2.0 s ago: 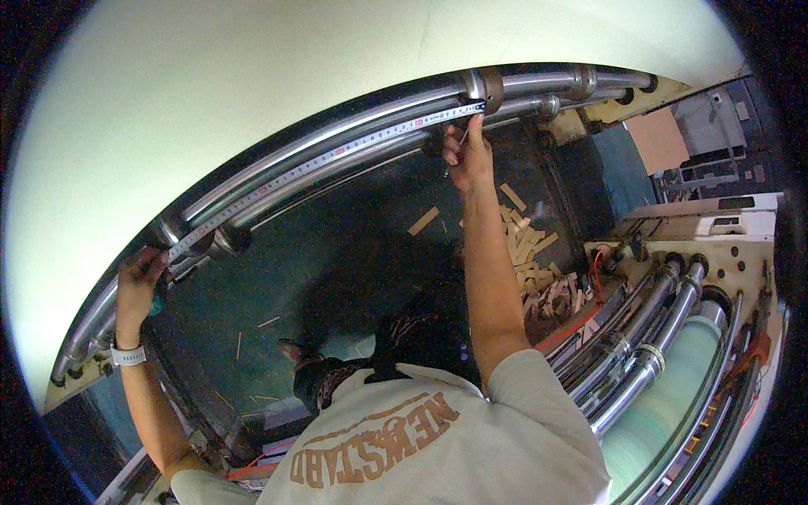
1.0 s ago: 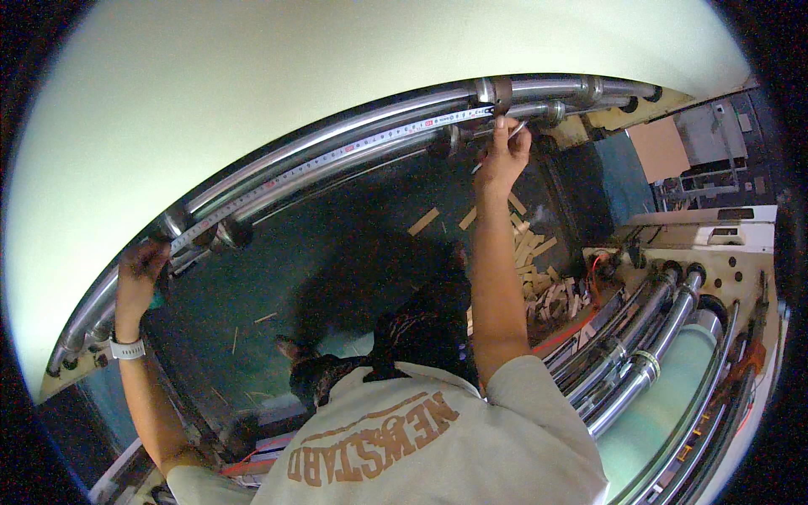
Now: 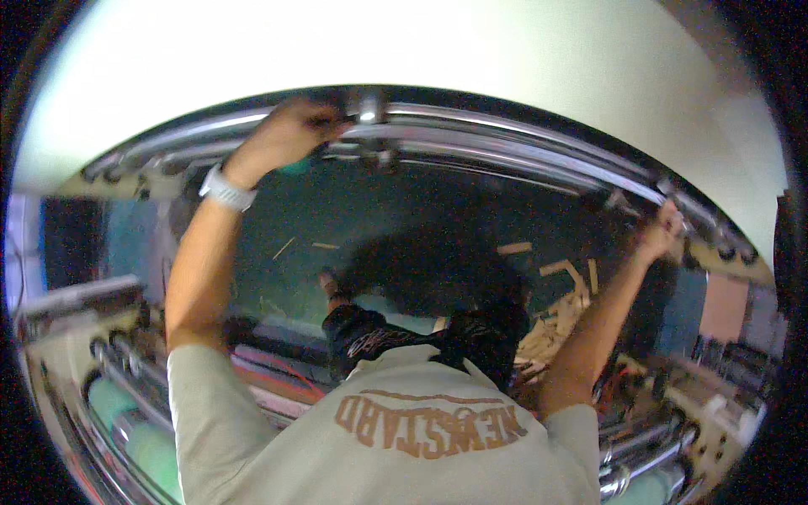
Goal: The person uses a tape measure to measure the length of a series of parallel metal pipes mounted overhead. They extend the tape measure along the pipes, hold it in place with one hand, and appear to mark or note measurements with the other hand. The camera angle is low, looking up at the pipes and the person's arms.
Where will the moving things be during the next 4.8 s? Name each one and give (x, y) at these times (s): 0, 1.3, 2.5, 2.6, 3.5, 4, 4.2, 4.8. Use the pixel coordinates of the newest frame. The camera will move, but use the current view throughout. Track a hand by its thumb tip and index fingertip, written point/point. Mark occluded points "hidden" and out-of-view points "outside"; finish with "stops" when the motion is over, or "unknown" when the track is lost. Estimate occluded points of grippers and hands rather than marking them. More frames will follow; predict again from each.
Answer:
green tape measure with white blade: (492, 141) (516, 142) (523, 148) (523, 146) (514, 147) (497, 149) (487, 138) (492, 131)
metal hex key: hidden hidden (619, 216) (619, 219) (664, 212) (674, 215) (677, 217) (681, 214)
left hand: (346, 128)/(337, 124) (329, 129)/(322, 121) (324, 122)/(314, 131) (322, 123)/(313, 131) (326, 130)/(314, 134) (341, 131)/(334, 125) (355, 125)/(348, 125) (357, 123)/(353, 119)
right hand: (666, 201)/(665, 204) (666, 210)/(659, 216) (648, 202)/(628, 196) (647, 202)/(630, 200) (663, 196)/(658, 202) (669, 204)/(663, 204) (674, 202)/(674, 202) (677, 200)/(674, 200)

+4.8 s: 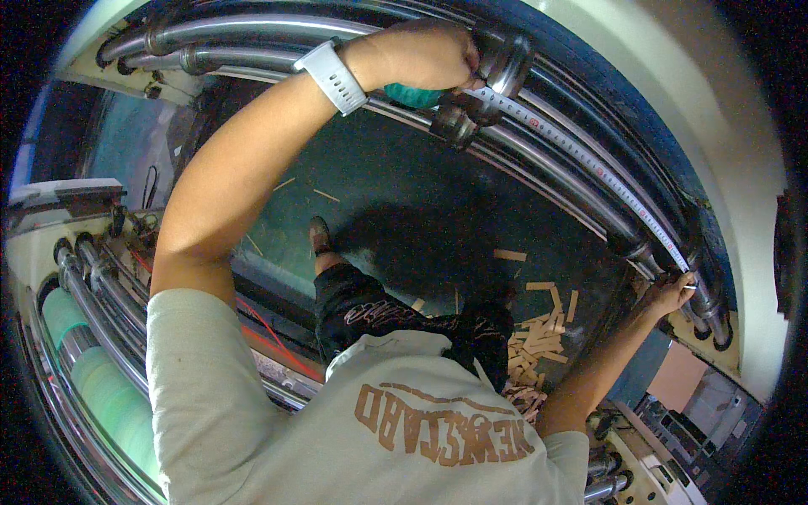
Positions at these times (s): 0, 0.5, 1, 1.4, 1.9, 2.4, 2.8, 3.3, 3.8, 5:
green tape measure with white blade: (574, 150) (579, 161) (597, 178) (600, 179) (600, 180) (604, 180) (604, 179) (573, 162) (576, 152) (572, 151)
metal hex key: (687, 287) (666, 279) (642, 270) (642, 270) (642, 270) (677, 278) (678, 280) (684, 292) stops
left hand: (476, 85)/(466, 79) (463, 79)/(454, 68) (443, 72)/(423, 70) (451, 73)/(428, 75) (451, 71)/(434, 65) (439, 73)/(422, 71) (440, 75)/(427, 67) (471, 88)/(457, 81) (483, 87)/(462, 82) (472, 84)/(450, 82)
right hand: (688, 274)/(685, 273) (674, 271)/(680, 272) (670, 271)/(653, 253) (670, 269)/(654, 254) (671, 270)/(654, 255) (679, 268)/(674, 272) (679, 267)/(676, 272) (685, 278)/(682, 276) stops

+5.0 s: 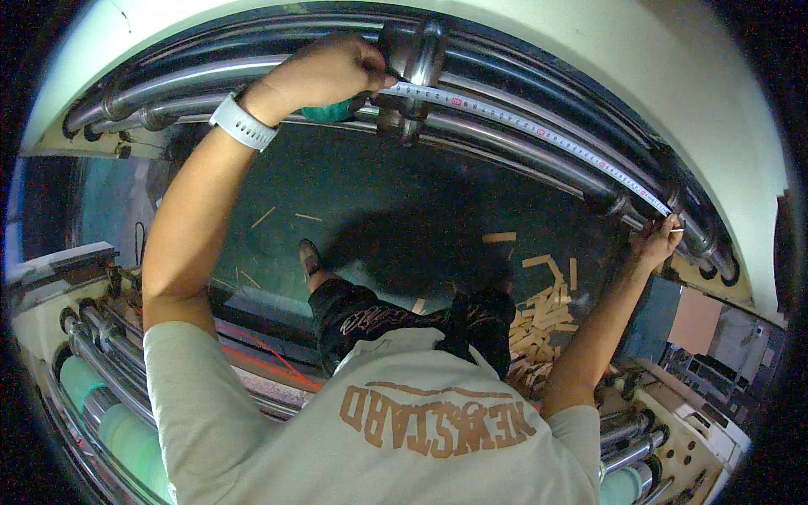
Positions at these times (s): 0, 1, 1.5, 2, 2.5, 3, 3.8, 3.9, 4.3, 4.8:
green tape measure with white blade: (518, 121) (531, 126) (546, 137) (549, 139) (548, 139) (547, 140) (554, 141) (554, 141) (553, 142) (524, 128)
metal hex key: (674, 230) (639, 225) (618, 222) (617, 221) (616, 221) (615, 221) (664, 224) (665, 227) (666, 230) (670, 230)
left hand: (395, 84)/(377, 87) (397, 83)/(384, 77) (374, 79)/(355, 80) (376, 78)/(356, 82) (376, 77)/(353, 82) (378, 78)/(356, 83) (376, 80)/(354, 84) (377, 79)/(355, 84) (377, 80)/(356, 85) (391, 87)/(377, 83)
right hand: (674, 217)/(670, 218) (672, 218)/(669, 219) (654, 216)/(635, 206) (653, 213)/(634, 204) (654, 213)/(635, 204) (652, 214)/(633, 205) (666, 211)/(661, 217) (666, 211)/(661, 217) (667, 213)/(661, 218) (669, 216)/(667, 220)

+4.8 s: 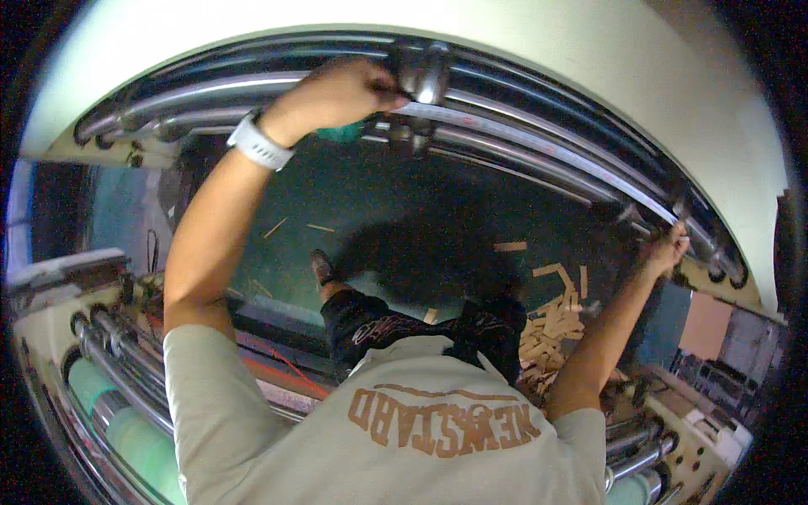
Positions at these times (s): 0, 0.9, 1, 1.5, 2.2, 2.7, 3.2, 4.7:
green tape measure with white blade: (530, 139) (531, 136) (535, 135) (553, 150) (555, 150) (555, 150) (561, 153) (528, 133)
metal hex key: (677, 235) (683, 236) (674, 235) (622, 234) (624, 228) (625, 229) (642, 242) (682, 233)
left hand: (400, 104)/(386, 100) (410, 102)/(395, 96) (413, 102)/(396, 94) (384, 98)/(366, 101) (383, 94)/(366, 104) (382, 93)/(364, 103) (383, 96)/(365, 105) (410, 102)/(398, 96)
right hand: (676, 220)/(674, 224) (678, 221)/(677, 221) (673, 225)/(678, 220) (658, 223)/(639, 218) (659, 218)/(640, 208) (661, 217)/(641, 210) (671, 224)/(664, 225) (683, 219)/(680, 218)

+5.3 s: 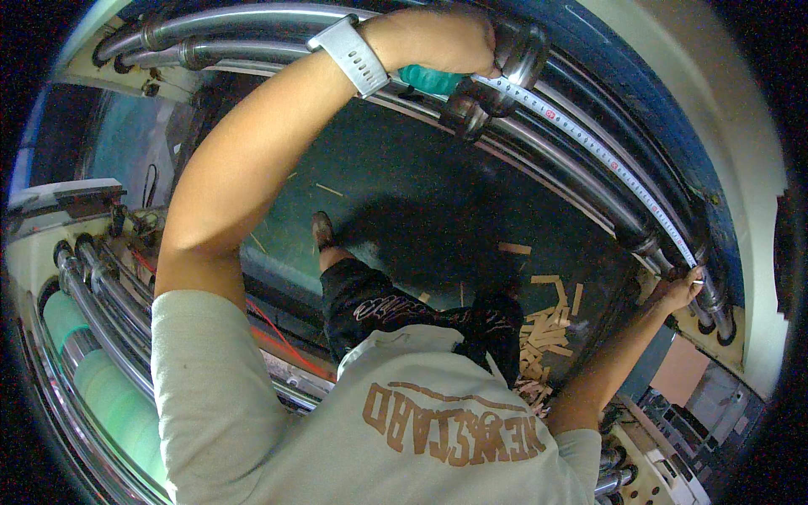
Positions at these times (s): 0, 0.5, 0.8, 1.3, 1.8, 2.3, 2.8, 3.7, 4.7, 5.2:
green tape measure with white blade: (590, 144) (584, 195) (468, 241) (464, 248) (472, 261) (464, 248) (575, 270) (684, 267) (675, 243) (676, 243)
metal hex key: (694, 283) (688, 275) (685, 270) (696, 270) (694, 261) (682, 263) (689, 273) (708, 309) stops
left hand: (491, 74)/(472, 68) (429, 114)/(418, 109) (376, 210)/(365, 206) (389, 224)/(376, 221) (401, 240)/(391, 235) (400, 208)/(388, 208) (521, 225)/(509, 220) (649, 215)/(636, 211) (656, 213)/(640, 200) (660, 213)/(645, 198)
right hand: (696, 268)/(695, 268) (699, 283)/(695, 276) (686, 279)/(680, 273) (691, 273)/(690, 272) (687, 264)/(688, 266) (682, 264)/(675, 268) (689, 276)/(687, 281) (705, 300)/(703, 301) (711, 308)/(711, 305) (710, 310)/(710, 302)

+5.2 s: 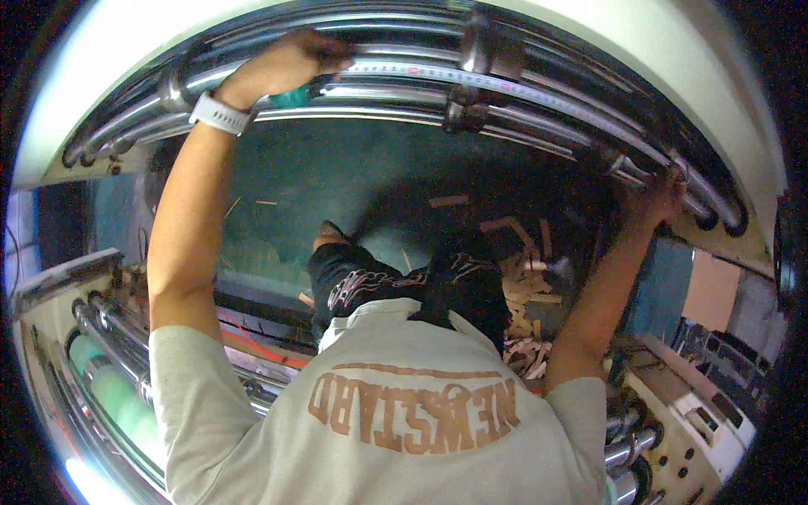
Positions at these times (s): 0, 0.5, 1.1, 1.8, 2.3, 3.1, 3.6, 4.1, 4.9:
green tape measure with white blade: (486, 82) (455, 177) (437, 212) (466, 208) (484, 218) (520, 235) (522, 228) (507, 218) (524, 207)
metal hex key: (678, 178) (647, 170) (638, 168) (615, 184) (614, 176) (613, 168) (642, 153) (650, 146) (653, 145)
left hand: (347, 65)/(338, 66) (319, 176)/(314, 176) (329, 225)/(327, 225) (384, 233)/(381, 234) (388, 225)/(385, 227) (420, 233)/(418, 235) (419, 234)/(417, 232) (408, 242)/(404, 243) (421, 228)/(419, 229)
right hand: (673, 172)/(669, 162) (649, 172)/(640, 168) (650, 167)/(636, 162) (626, 155)/(618, 170) (620, 148)/(619, 155) (616, 142)/(621, 138) (641, 156)/(640, 155) (644, 150)/(654, 140) (641, 140)/(664, 105)

